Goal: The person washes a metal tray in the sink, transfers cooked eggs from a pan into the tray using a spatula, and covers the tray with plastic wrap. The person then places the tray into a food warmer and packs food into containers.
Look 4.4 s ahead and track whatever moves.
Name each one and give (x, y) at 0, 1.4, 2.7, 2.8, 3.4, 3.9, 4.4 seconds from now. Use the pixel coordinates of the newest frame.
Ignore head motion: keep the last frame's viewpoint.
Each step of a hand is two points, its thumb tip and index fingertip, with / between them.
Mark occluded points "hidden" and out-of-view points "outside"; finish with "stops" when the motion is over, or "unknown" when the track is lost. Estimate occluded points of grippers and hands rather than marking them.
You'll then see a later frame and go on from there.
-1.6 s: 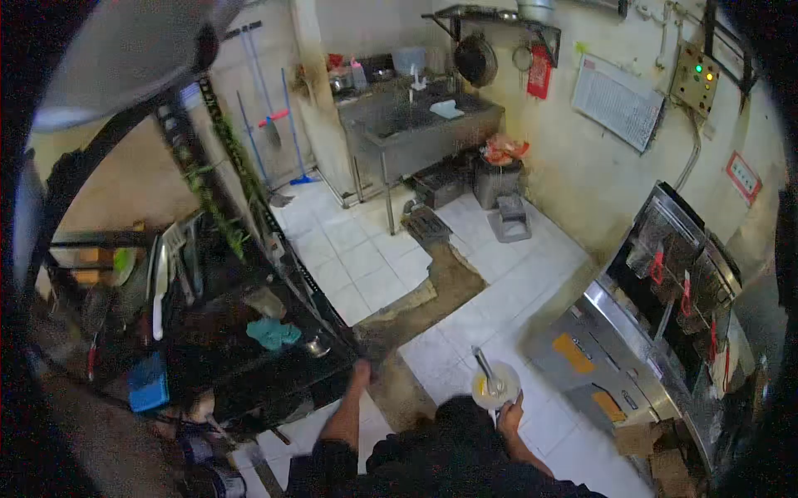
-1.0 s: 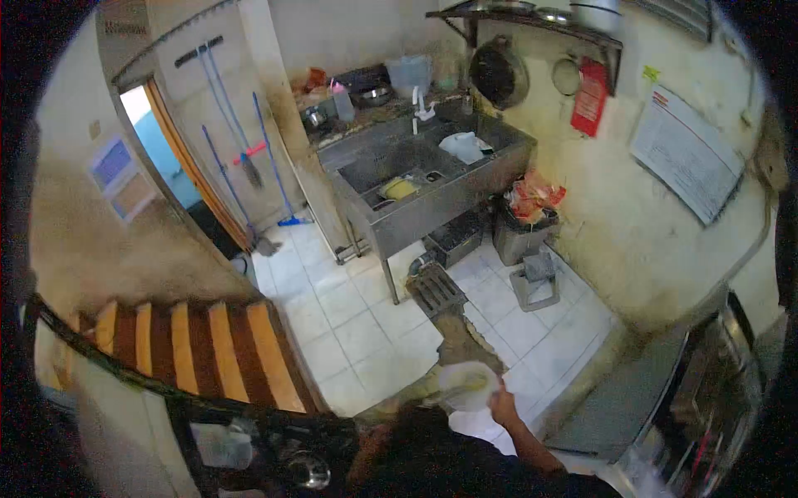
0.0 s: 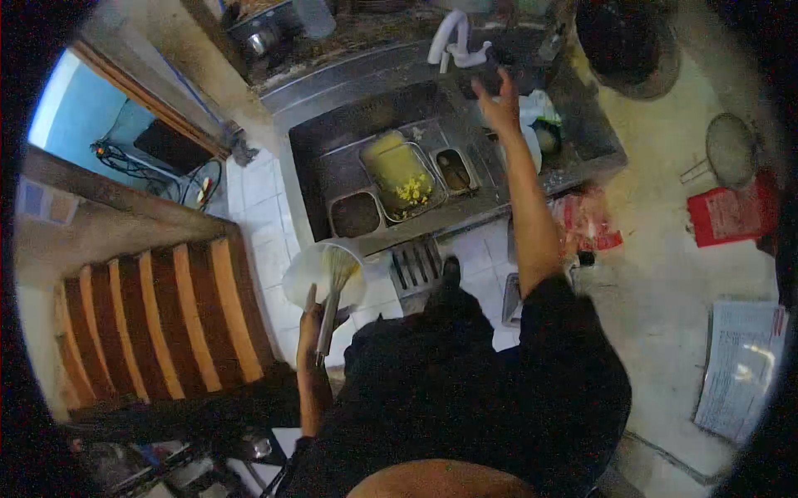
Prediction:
translucent plastic mixing cup: (324, 279) (422, 112) stops
metal whisk: (333, 299) (437, 133) (444, 143) (444, 143) (444, 143) (444, 143) hidden
wire mesh basket: (401, 177) (401, 177) (399, 165) (398, 163) (407, 138) (377, 137) (391, 151)
left hand: (324, 299)/(321, 283) (419, 134)/(413, 135) (397, 202)/(397, 211) (395, 203)/(394, 209) (394, 185)/(404, 188) (383, 172)/(398, 173) (367, 157)/(363, 160)
right hand: (472, 86)/(500, 69) (478, 52)/(484, 49) (431, 179)/(432, 166) (432, 173)/(433, 163) (424, 138)/(408, 162) (412, 123)/(402, 146) (409, 124)/(413, 121)

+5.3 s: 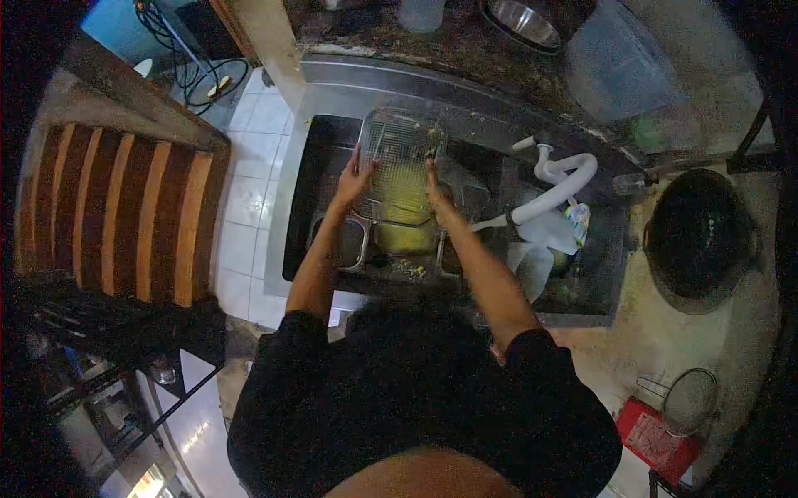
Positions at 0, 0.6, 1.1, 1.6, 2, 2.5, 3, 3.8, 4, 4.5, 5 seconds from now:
wire mesh basket: (399, 167) (393, 168) (419, 222) (462, 226) (497, 242) (503, 254) (439, 200) (416, 203) (435, 192) (425, 212) (426, 216)
left hand: (376, 163)/(357, 142) (363, 164)/(348, 155) (401, 195)/(398, 194) (493, 272)/(504, 244) (471, 224)/(450, 198) (511, 255)/(523, 229) (464, 258)/(470, 236) (394, 192)/(395, 208) (416, 216)/(415, 222) (364, 208)/(384, 225) (366, 211)/(371, 233)
right hand: (433, 163)/(439, 187) (427, 170)/(433, 197) (457, 228)/(481, 188) (506, 253)/(497, 245) (513, 269)/(520, 262) (503, 269)/(508, 264) (513, 213)/(491, 216) (457, 233)/(465, 192) (442, 244)/(457, 209) (486, 213)/(494, 193) (510, 231)/(505, 218)

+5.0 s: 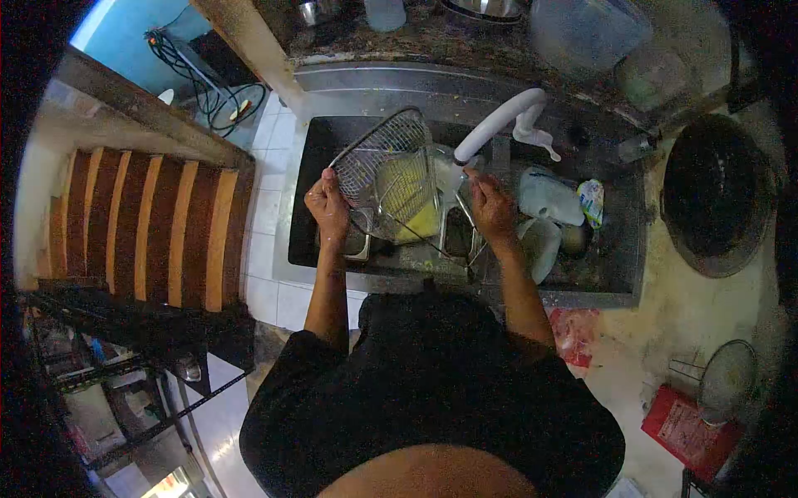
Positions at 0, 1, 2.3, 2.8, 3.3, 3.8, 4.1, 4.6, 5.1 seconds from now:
wire mesh basket: (391, 177) (383, 188) (374, 207) (395, 188) (401, 170) (413, 203) (418, 208) (432, 183) (427, 186)
left hand: (327, 170)/(339, 194) (304, 168)/(307, 196) (312, 149)/(313, 186) (333, 154)/(348, 183) (365, 150)/(366, 177) (366, 164)/(353, 190) (378, 172)/(361, 201) (412, 156)/(421, 185) (465, 201)/(463, 168)
right hand: (476, 182)/(468, 169) (509, 218)/(491, 206) (486, 214)/(483, 204) (452, 185)/(453, 184) (420, 215)/(450, 188) (520, 193)/(523, 221) (528, 196)/(534, 224) (436, 190)/(451, 174) (480, 189)/(473, 179)

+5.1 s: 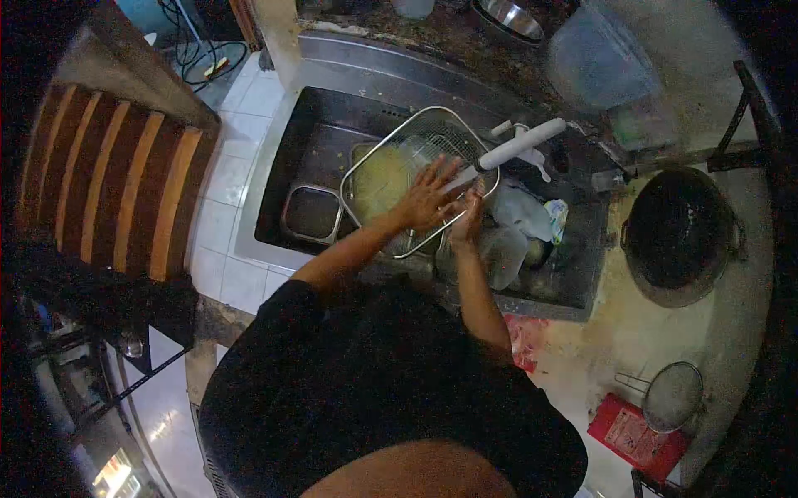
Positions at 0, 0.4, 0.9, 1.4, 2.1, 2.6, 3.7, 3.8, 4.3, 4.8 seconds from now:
wire mesh basket: (419, 181) (433, 184) (420, 194) (463, 195) (443, 222) (478, 245) (556, 267) (565, 267) (647, 222) (692, 63)
rectangular metal tray: (380, 183) (380, 183) (380, 183) (380, 183) (380, 183) (380, 187) (362, 162) (360, 165) (448, 186) (426, 182)
left hand: (459, 204)/(462, 171) (445, 228)/(462, 200) (445, 202)/(465, 172) (416, 168)/(417, 140) (398, 194)/(402, 171) (374, 194)/(368, 195) (339, 171)/(331, 164) (330, 182)/(326, 178) (413, 198)/(416, 203) (394, 202)/(399, 211)
right hand: (470, 193)/(461, 182) (485, 202)/(471, 191) (465, 211)/(465, 201) (497, 220)/(497, 212) (499, 230)/(508, 205) (520, 284)/(529, 272) (556, 302)/(554, 298) (562, 306)/(563, 302) (633, 279)/(640, 267) (677, 106)/(674, 95)

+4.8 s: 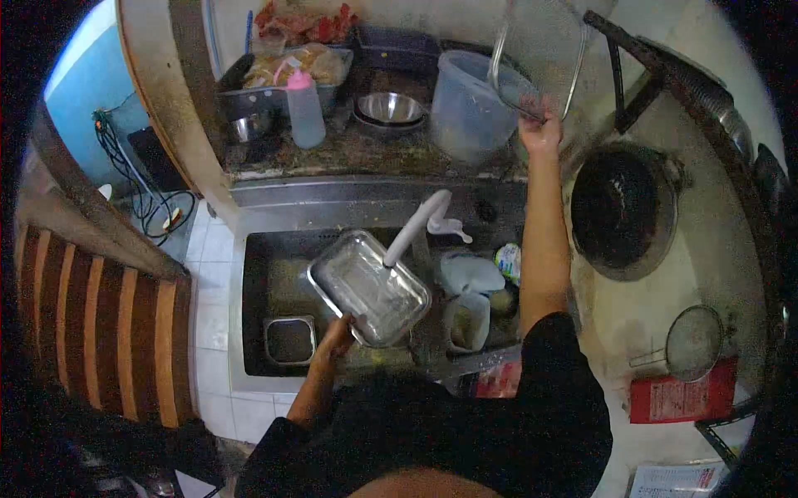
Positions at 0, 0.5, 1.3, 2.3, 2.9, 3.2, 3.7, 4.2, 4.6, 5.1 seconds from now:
wire mesh basket: (539, 56) (493, 62) (394, 102) (389, 111) stops
rectangular metal tray: (369, 286) (370, 293) (354, 299) (369, 273) (344, 297) (344, 296) (359, 279) (338, 251) (331, 256) (295, 293)
left hand: (349, 312)/(357, 319) (354, 313)/(362, 317) (340, 327)/(348, 327) (369, 276)/(354, 257) (376, 290)/(376, 271) (379, 301)/(383, 279) (370, 311)/(363, 288) (369, 333)/(373, 308) (312, 284)/(310, 279) (298, 312)/(303, 288)
right hand: (545, 106)/(540, 97) (532, 71)/(536, 71) (424, 97)/(426, 99) (395, 315)/(395, 306) (378, 329)/(384, 321) (376, 328)/(379, 322) (382, 316)/(392, 305) (384, 291)/(393, 281) (386, 281)/(387, 274) (471, 224)/(479, 222)

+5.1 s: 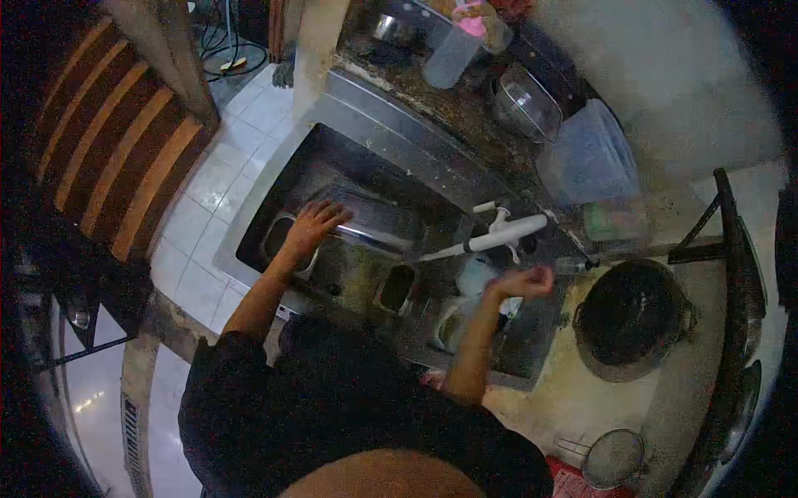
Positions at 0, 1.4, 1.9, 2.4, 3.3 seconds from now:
wire mesh basket: (527, 103) (557, 42) (340, 206) (283, 271) (173, 377)
rectangular metal tray: (368, 222) (366, 241) (317, 218) (282, 280) (151, 372)
white faucet handle: (512, 248) (512, 248) (512, 248) (512, 248) (506, 270)
left hand: (329, 229)/(351, 211) (340, 233)/(345, 228) (287, 257)/(300, 250) (250, 322)/(266, 303) (178, 414)/(158, 405)
right hand: (539, 257)/(544, 259) (560, 110)/(578, 93) (355, 277)/(353, 271) (348, 308)/(353, 270) (480, 316)/(454, 298)

